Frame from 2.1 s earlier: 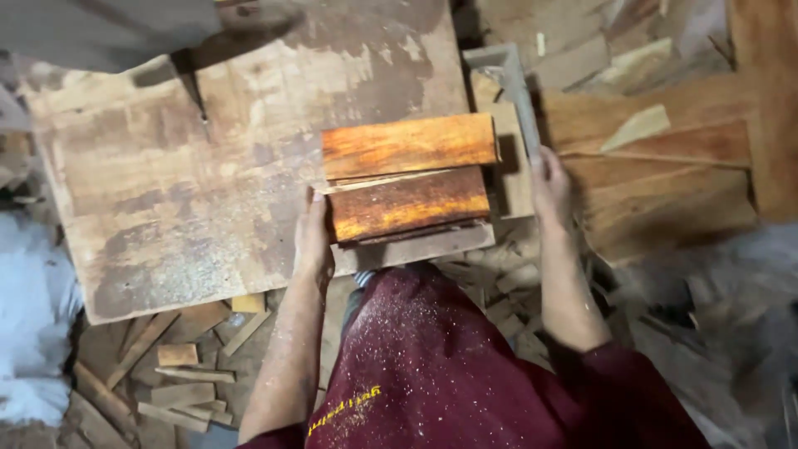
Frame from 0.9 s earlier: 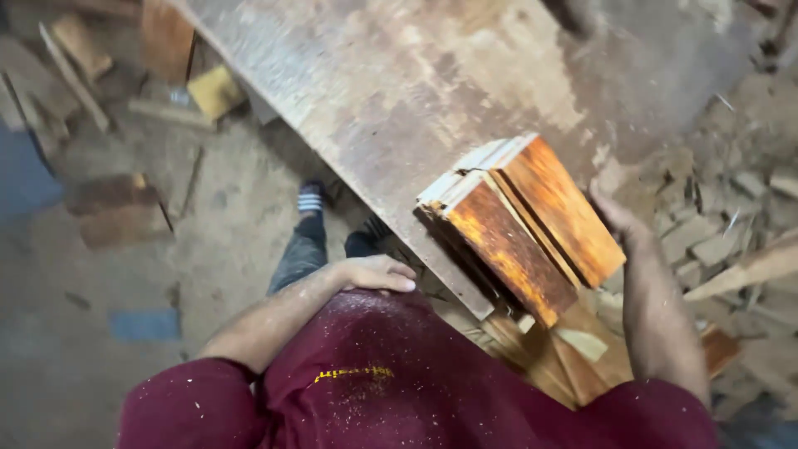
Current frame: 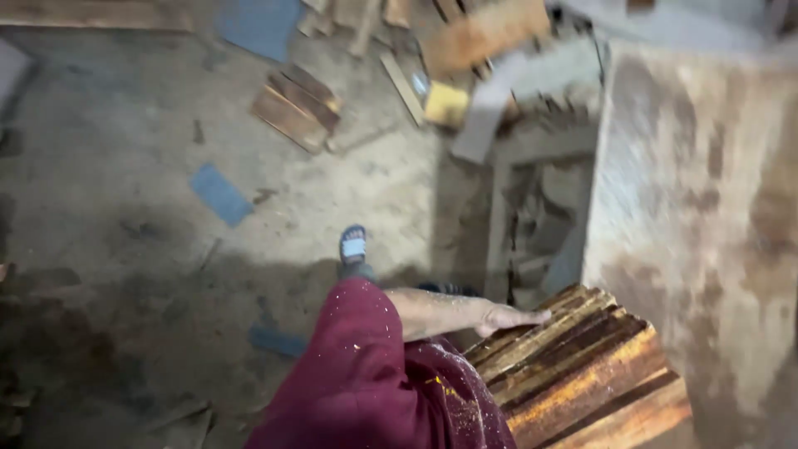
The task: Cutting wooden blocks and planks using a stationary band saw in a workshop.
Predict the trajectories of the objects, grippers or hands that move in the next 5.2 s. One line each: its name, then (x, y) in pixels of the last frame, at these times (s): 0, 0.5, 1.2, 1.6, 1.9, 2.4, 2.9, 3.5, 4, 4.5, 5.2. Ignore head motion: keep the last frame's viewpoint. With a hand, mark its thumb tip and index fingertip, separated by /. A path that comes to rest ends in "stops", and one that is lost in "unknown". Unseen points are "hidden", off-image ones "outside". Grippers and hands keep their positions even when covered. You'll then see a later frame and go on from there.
stack of short orange-brown boards: (580, 374) (535, 181) outside outside outside outside outside stops
left hand: (545, 312)/(544, 340) (387, 121)/(431, 148) outside outside outside outside outside outside outside outside outside
right hand: (642, 405)/(602, 371) (584, 261)/(553, 241) outside unknown

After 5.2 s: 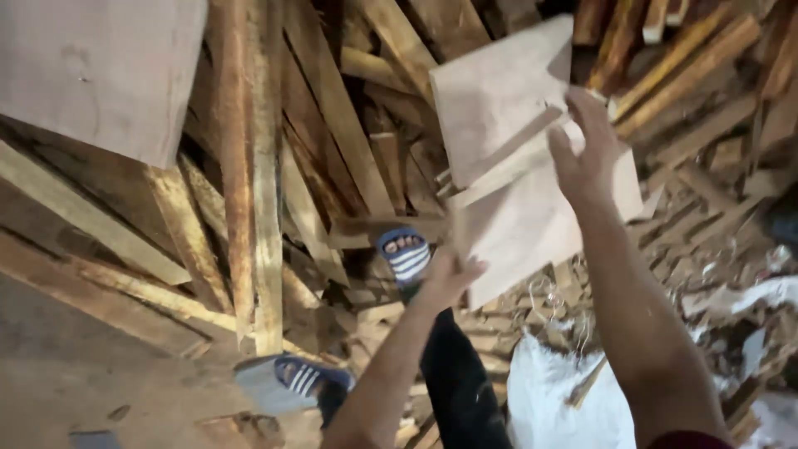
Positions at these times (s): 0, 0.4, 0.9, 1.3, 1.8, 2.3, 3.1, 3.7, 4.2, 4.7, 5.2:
pale square wooden block: (524, 156) (533, 167) (542, 178) stops
pale square wooden block: (530, 224) (534, 212) (575, 221) (565, 232) stops
pointed mottled yellow plank: hidden hidden (370, 312) (445, 361) outside outside outside outside outside outside (8, 270)
long pale plank with grey face: (87, 212) (87, 212) (87, 212) (87, 212) (87, 212) (87, 212) (31, 180) (36, 215) (11, 286) outside outside
long reddish-brown plank: (237, 162) (237, 162) (237, 162) (237, 162) (237, 162) (237, 162) (237, 162) (237, 162) (237, 162) (237, 162) (209, 205)
left hand: (476, 261)/(452, 241) (484, 173)/(453, 157) (511, 293)/(508, 263) (353, 426)/(407, 410) outside outside (35, 446)/(39, 418) (2, 442)/(9, 406) (59, 404)/(48, 367) (55, 384)/(49, 370) (56, 379)/(54, 365)
right hand: (552, 131)/(571, 94) (445, 18)/outside (398, 286)/(392, 260) (448, 373)/(439, 355) outside outside (124, 281)/(123, 244) (136, 321)/(142, 307) (162, 442)/(167, 431) (155, 307)/(131, 271) (300, 277)/(297, 259)

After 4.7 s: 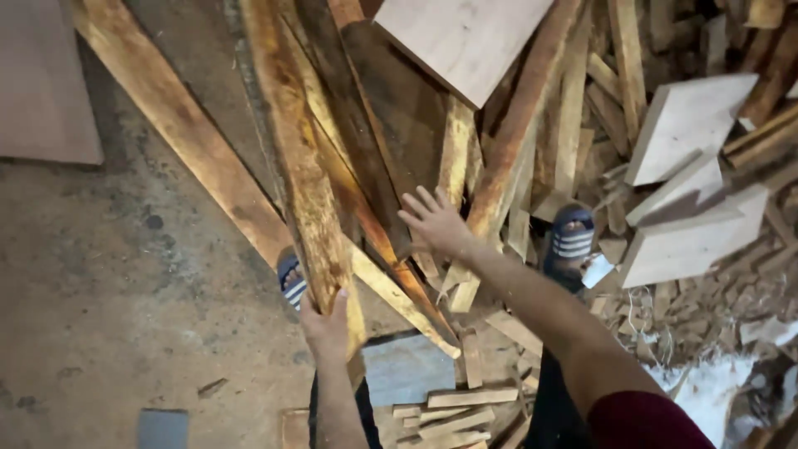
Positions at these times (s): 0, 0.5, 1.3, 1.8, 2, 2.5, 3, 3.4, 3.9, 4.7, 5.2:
pointed mottled yellow plank: (303, 168) (318, 182) (280, 219) (287, 231) (291, 229) (282, 238) (282, 226) (290, 215) (313, 206) (265, 325) (340, 287)
long pale plank with grey face: (256, 112) (269, 131) (302, 400) (292, 383) (303, 387) (293, 407) (279, 404) (317, 412) outside outside outside
long reddish-brown plank: (517, 131) (579, 133) (600, 113) stops
dark brown wooden strip: (349, 112) (349, 112) (349, 112) (349, 112) (304, 176) (294, 178) (192, 71) stops
long orange plank: (362, 212) (362, 212) (362, 212) (362, 212) (362, 212) (362, 212) (362, 212) (362, 212) (362, 212) (409, 259) (404, 262)
left hand: (346, 290)/(328, 281) (342, 288)/(326, 279) (295, 322)/(287, 301) (297, 316)/(289, 295) (300, 321)/(293, 298) (282, 343)/(295, 318) (288, 342)/(290, 315) (302, 342)/(302, 316) (326, 377)/(329, 347) outside/(266, 437) (346, 413)/(347, 385)
right hand: (415, 240)/(409, 202) (543, 228)/(540, 213) (378, 242)/(399, 227) (387, 285)/(400, 273) (398, 269)/(406, 272) (351, 281)/(364, 266) (357, 207)/(372, 210) (353, 216)/(358, 213) (405, 279)/(412, 266) (514, 432)/(515, 420) (505, 424)/(505, 420)

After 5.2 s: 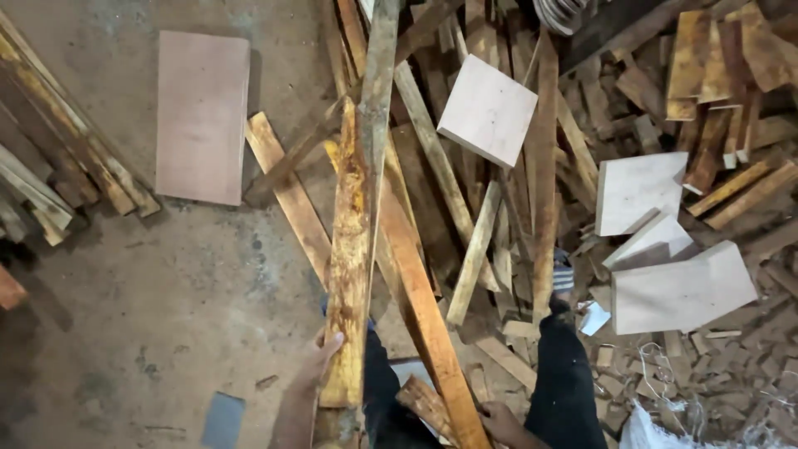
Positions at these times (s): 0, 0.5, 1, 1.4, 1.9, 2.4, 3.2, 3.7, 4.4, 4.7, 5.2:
pointed mottled yellow plank: (349, 262) (355, 248) (365, 214) (353, 232) (249, 246) (225, 267) (269, 446) outside outside outside outside
long pale plank with grey face: (378, 87) (383, 70) (398, 50) (362, 72) (247, 108) (227, 155) (284, 396) (242, 426) outside outside outside
long orange plank: (421, 299) (431, 265) (440, 230) (425, 245) stops
narrow yellowish plank: (436, 156) (436, 156) (469, 186) (495, 211) (462, 208) (422, 364) (348, 392) (301, 416) outside outside outside
left hand: (340, 337)/(346, 327) (351, 317)/(350, 311) (359, 271)/(363, 271) (351, 302)/(363, 301) (246, 309)/(270, 309) (225, 331)/(250, 317) outside outside outside outside outside

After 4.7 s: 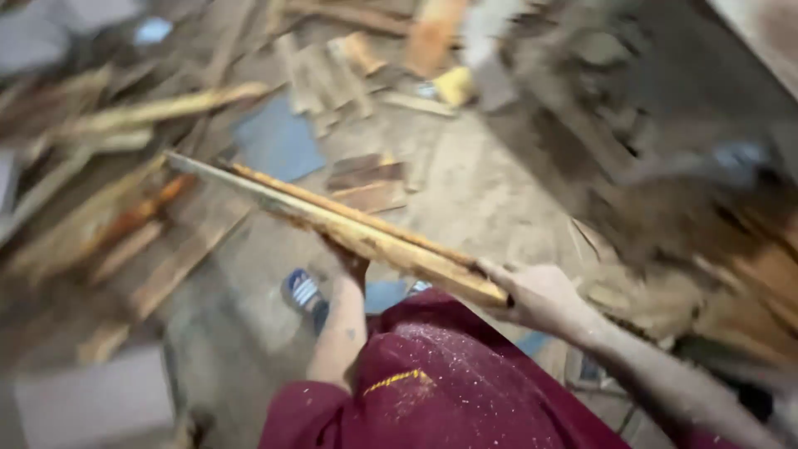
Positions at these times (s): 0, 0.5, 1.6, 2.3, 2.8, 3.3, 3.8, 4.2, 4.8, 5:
pointed mottled yellow plank: (380, 247) (573, 171) outside outside outside outside outside outside outside outside
long pale plank with grey face: (249, 190) outside outside outside outside outside outside outside outside outside
narrow yellowish plank: (349, 215) (562, 44) outside outside outside outside outside outside stops
left hand: (330, 224)/(359, 209) (543, 125)/(559, 131) outside outside outside outside outside outside outside outside
right hand: (485, 310)/(482, 262) (652, 311)/(672, 281) outside outside outside outside outside outside outside outside

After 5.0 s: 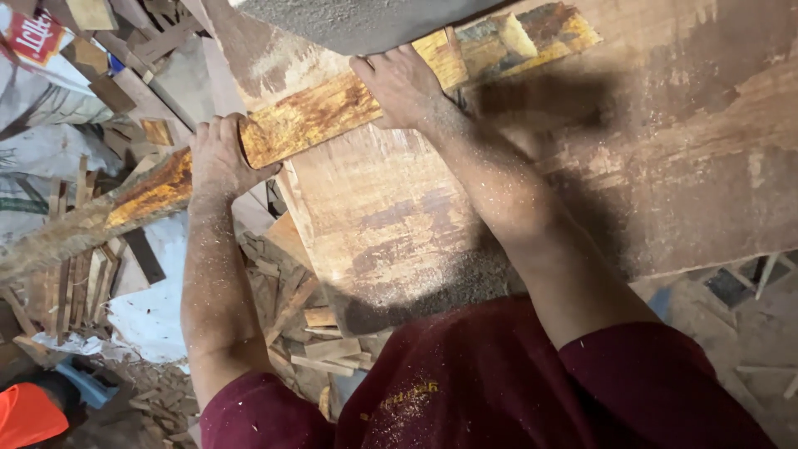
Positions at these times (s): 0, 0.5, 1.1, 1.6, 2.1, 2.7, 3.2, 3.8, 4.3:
pointed mottled yellow plank: (293, 122) (285, 107) (489, 264) (534, 237) (564, 290) (547, 277) (539, 275) (504, 264) (491, 244)
long pale plank with grey face: (62, 237) (58, 239) (332, 353) (364, 393) (514, 384) (498, 360) (481, 359) (291, 407) (274, 369)
short pale rectangular board: hidden hidden hidden outside (670, 218) (649, 210) (653, 203) (698, 230) (640, 214)
left hand: (277, 167)/(240, 118) (272, 158)/(234, 103) (462, 285)/(437, 238) (518, 282)/(488, 220) (620, 266)/(624, 196) (602, 255)/(592, 203) (611, 258)/(588, 199) (596, 245)/(586, 207) (487, 271)/(449, 231)
right hand: (377, 126)/(357, 53) (374, 110)/(353, 34) (606, 231)/(620, 188) outside (703, 197)/(700, 198) (719, 239)/(748, 193) (726, 221)/(730, 191) (616, 265)/(621, 213) (589, 234)/(593, 190)

